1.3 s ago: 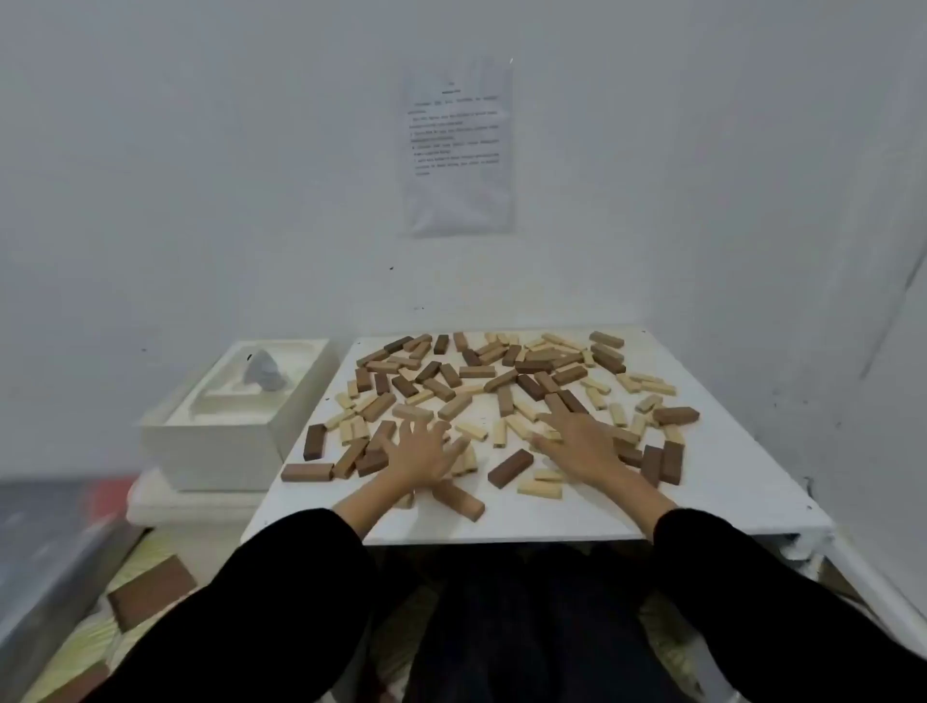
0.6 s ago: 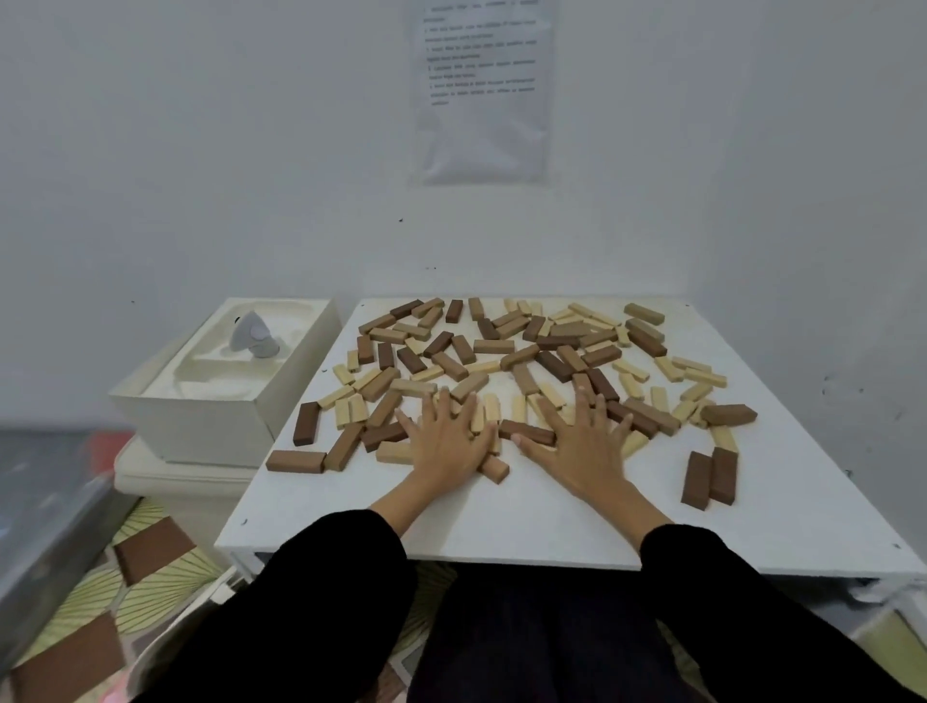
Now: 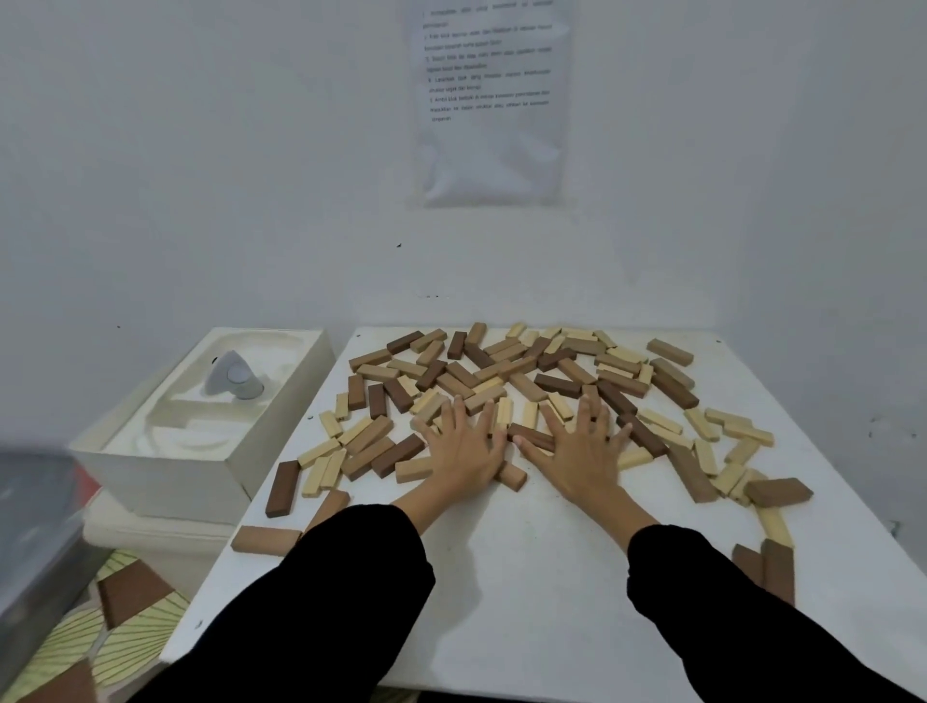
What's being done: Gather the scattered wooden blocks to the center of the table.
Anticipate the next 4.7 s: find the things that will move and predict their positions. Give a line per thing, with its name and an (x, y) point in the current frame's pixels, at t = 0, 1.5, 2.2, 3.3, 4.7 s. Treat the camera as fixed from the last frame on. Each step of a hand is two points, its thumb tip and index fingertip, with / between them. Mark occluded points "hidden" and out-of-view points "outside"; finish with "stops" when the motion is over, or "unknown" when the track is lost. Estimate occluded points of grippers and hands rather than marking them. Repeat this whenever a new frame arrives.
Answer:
pile of wooden blocks: (521, 399) (532, 401) (523, 386) (510, 384) (522, 373)
left hand: (499, 422)/(489, 397) (430, 460)/(396, 418) (447, 419)/(417, 385) (440, 440)/(418, 396) (394, 377)/(348, 362)
right hand: (519, 436)/(546, 401) (638, 477)/(675, 436) (596, 426)/(623, 390) (540, 436)/(554, 423) (494, 438)/(513, 426)

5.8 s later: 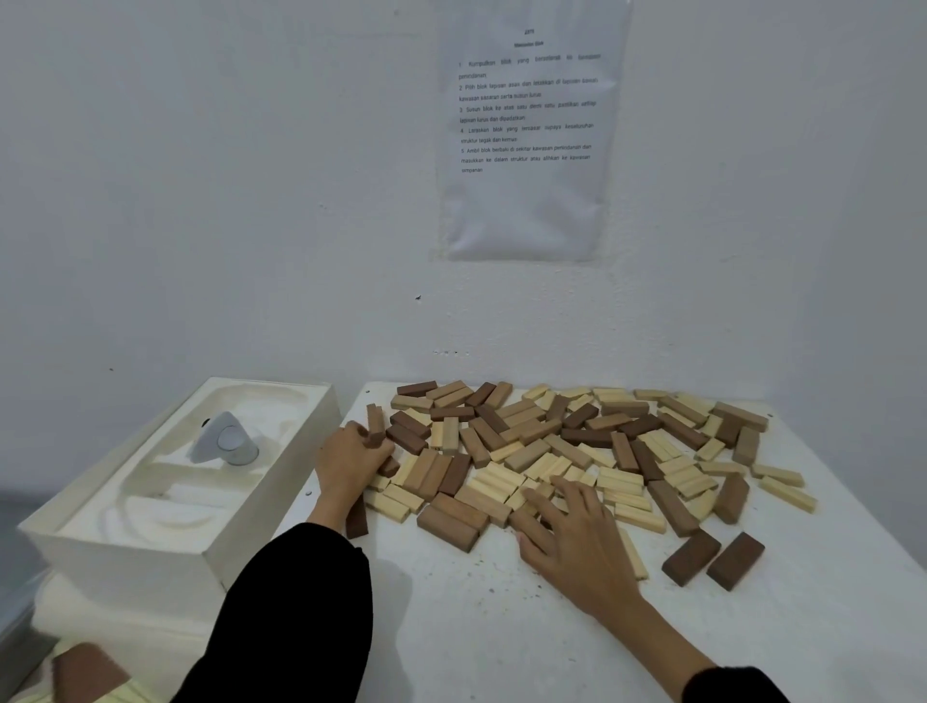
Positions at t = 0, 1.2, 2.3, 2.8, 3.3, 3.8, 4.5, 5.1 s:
pile of wooden blocks: (558, 452) (578, 460) (555, 461) (564, 468) (563, 465) (558, 462) (559, 463) (558, 455)
left hand: (390, 440)/(368, 442) (428, 420)/(418, 420) (434, 511)/(397, 524) (407, 488)/(380, 513) (475, 502)/(458, 515) (519, 581)/(502, 500) (518, 567)/(498, 490) (519, 492)/(515, 469)
right hand: (523, 532)/(528, 500) (521, 536)/(527, 507) (676, 481)/(709, 472) (732, 452)/(737, 488) (687, 626)/(686, 507) (640, 547)/(663, 520) (677, 552)/(686, 528) (617, 447)/(636, 445)

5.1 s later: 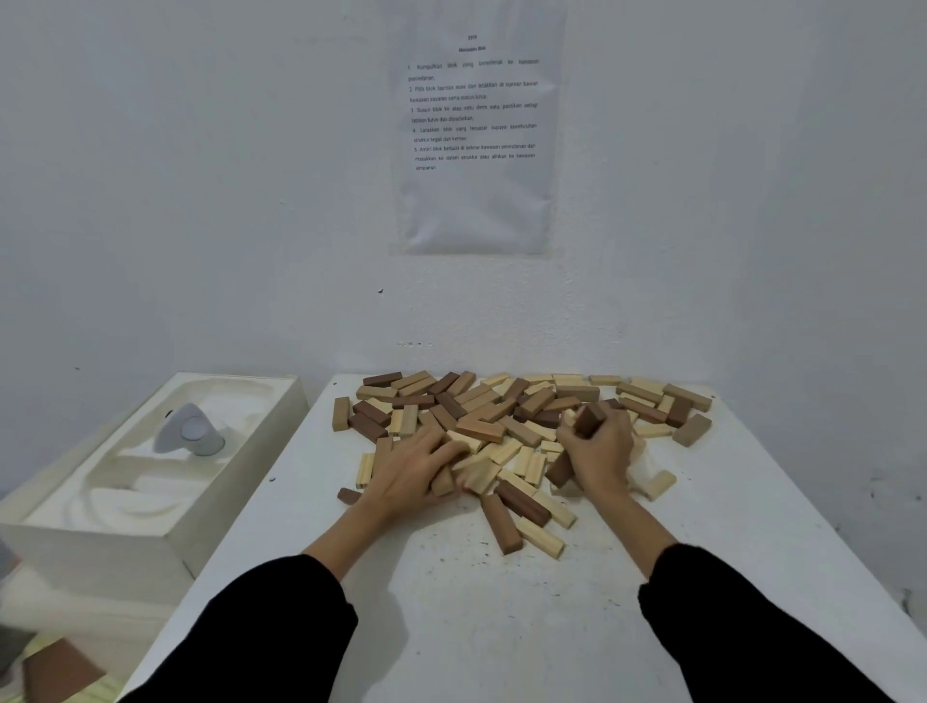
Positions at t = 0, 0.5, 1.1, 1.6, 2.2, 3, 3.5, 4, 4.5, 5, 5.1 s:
left hand: (470, 469)/(467, 449) (503, 401)/(488, 382) (410, 504)/(393, 439) (435, 499)/(409, 454) (427, 500)/(396, 446) (431, 498)/(405, 466) (486, 380)/(459, 380) (375, 380)/(349, 375) (391, 399)/(360, 388) (405, 401)/(377, 409) (404, 405)/(381, 407)
right hand: (562, 426)/(578, 423) (533, 393)/(539, 374) (586, 446)/(604, 425) (490, 541)/(533, 462) (519, 533)/(547, 511) (514, 530)/(541, 500) (524, 381)/(557, 380) (632, 371)/(642, 366) (626, 403)/(670, 389) (616, 407)/(655, 383) (612, 412)/(645, 385)

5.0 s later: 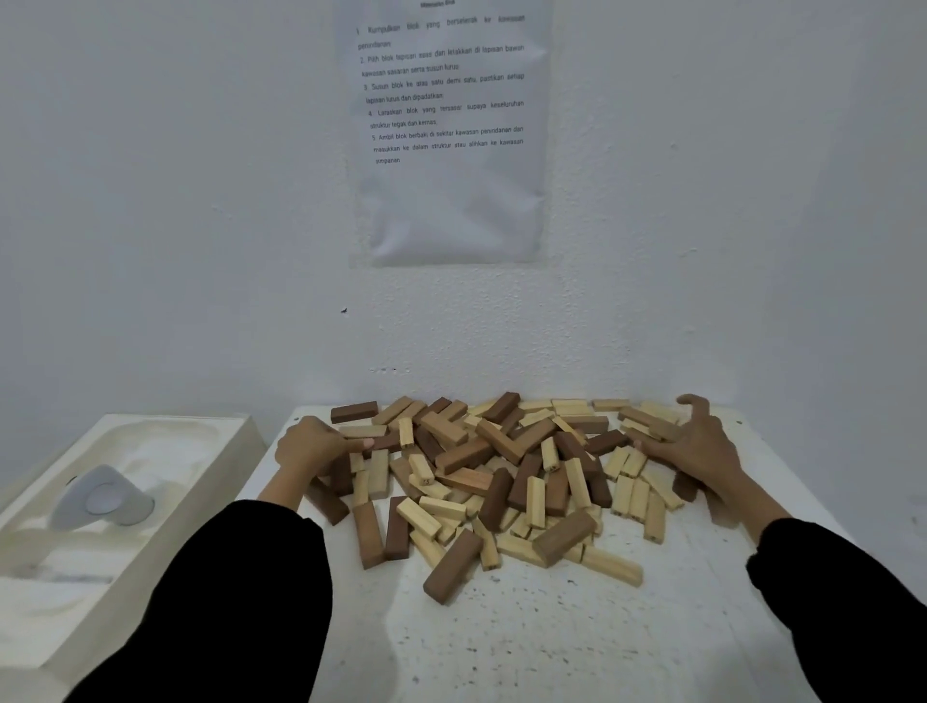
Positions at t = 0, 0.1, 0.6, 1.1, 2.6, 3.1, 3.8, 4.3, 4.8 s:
left hand: (377, 440)/(345, 450) (376, 445)/(349, 448) (380, 414)/(372, 397) (391, 432)/(378, 424) (466, 505)/(434, 458) (490, 502)/(461, 436) (498, 598)/(467, 521) (491, 583)/(474, 527) (488, 616)/(467, 555)
right hand: (628, 443)/(673, 410) (624, 448)/(661, 412) (594, 405)/(611, 394) (630, 422)/(626, 417) (627, 559)/(627, 545) (598, 584)/(620, 533) (507, 458)/(535, 415) (522, 578)/(523, 526) (561, 580)/(553, 556)

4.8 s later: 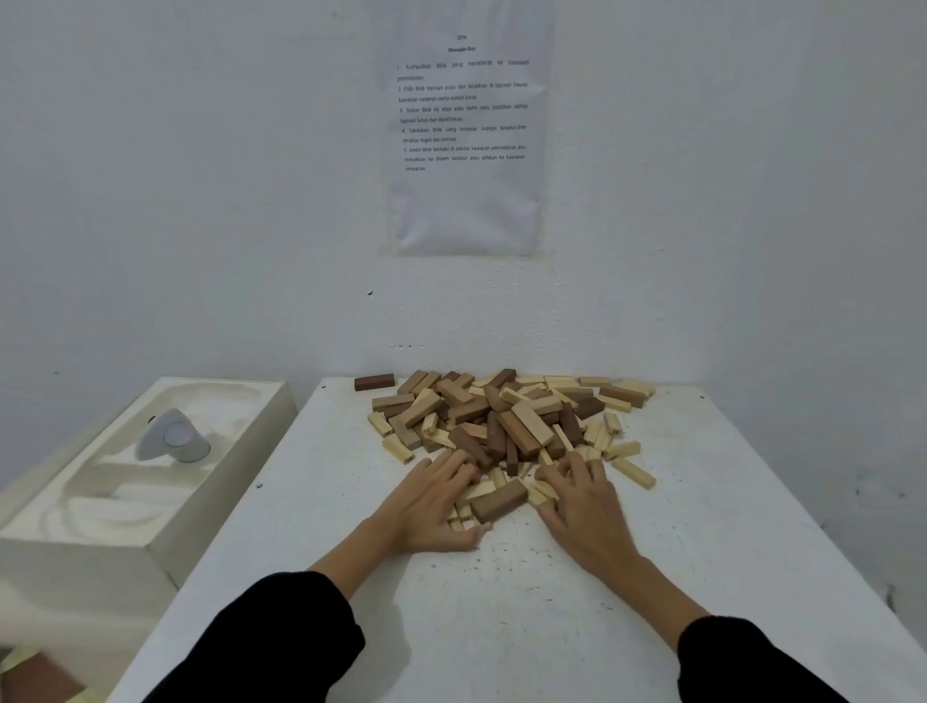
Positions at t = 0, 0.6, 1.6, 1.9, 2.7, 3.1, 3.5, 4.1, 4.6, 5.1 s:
left hand: (489, 525)/(472, 485) (506, 547)/(508, 471) (496, 450)/(479, 434) (497, 383)/(470, 364) (486, 489)/(497, 457) (506, 473)/(506, 445) (525, 498)/(515, 472) (468, 511)/(439, 466) (435, 472)/(435, 464) (447, 388)/(442, 359)
right hand: (547, 502)/(541, 488) (540, 517)/(559, 501) (542, 406)/(556, 414) (508, 371)/(521, 374) (537, 498)/(534, 477) (563, 479)/(562, 462) (552, 501)/(552, 463) (559, 491)/(583, 457) (565, 480)/(566, 465) (494, 388)/(482, 363)

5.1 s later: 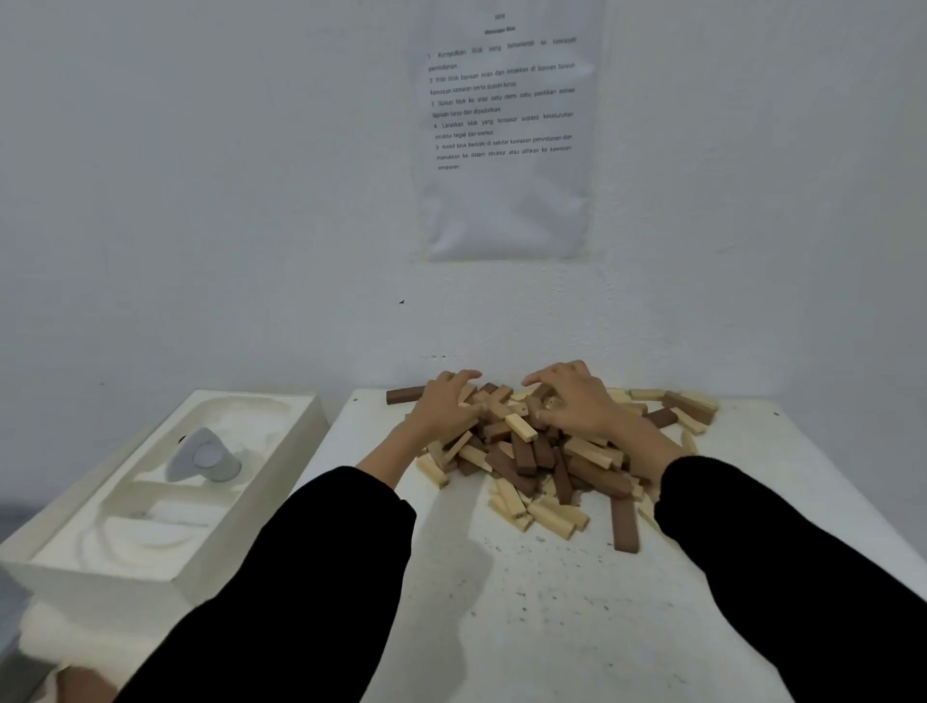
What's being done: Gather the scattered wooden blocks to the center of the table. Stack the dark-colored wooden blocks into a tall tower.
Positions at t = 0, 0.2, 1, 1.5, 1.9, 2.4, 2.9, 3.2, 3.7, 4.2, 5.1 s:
dark brown wooden block: hidden hidden (542, 416) (563, 445) (565, 452) (554, 463) (481, 600) (468, 632) (453, 623) (465, 634) outside
medium brown wooden block: hidden hidden hidden hidden (450, 401) (445, 409) (409, 574) (381, 595) (376, 612) (412, 631) outside
light brown wooden block: hidden hidden hidden hidden hidden (456, 416) (409, 611) (403, 615) (403, 615) (439, 631) outside
left hand: (484, 405)/(478, 373) (474, 406)/(485, 381) (457, 414)/(434, 423) (471, 431)/(455, 433) (471, 438)/(456, 426) (461, 445)/(440, 433) (432, 585)/(404, 583) (381, 621)/(379, 561) (370, 658)/(402, 553) (436, 679)/(441, 581) outside/(552, 631)
right hand: (537, 407)/(523, 377) (540, 428)/(524, 377) (535, 433)/(525, 404) (557, 467)/(545, 432) (558, 474)/(549, 440) (545, 484)/(534, 449) (463, 647)/(462, 552) (445, 677)/(456, 557) (431, 667)/(447, 562) (433, 685)/(441, 579) outside/(572, 651)

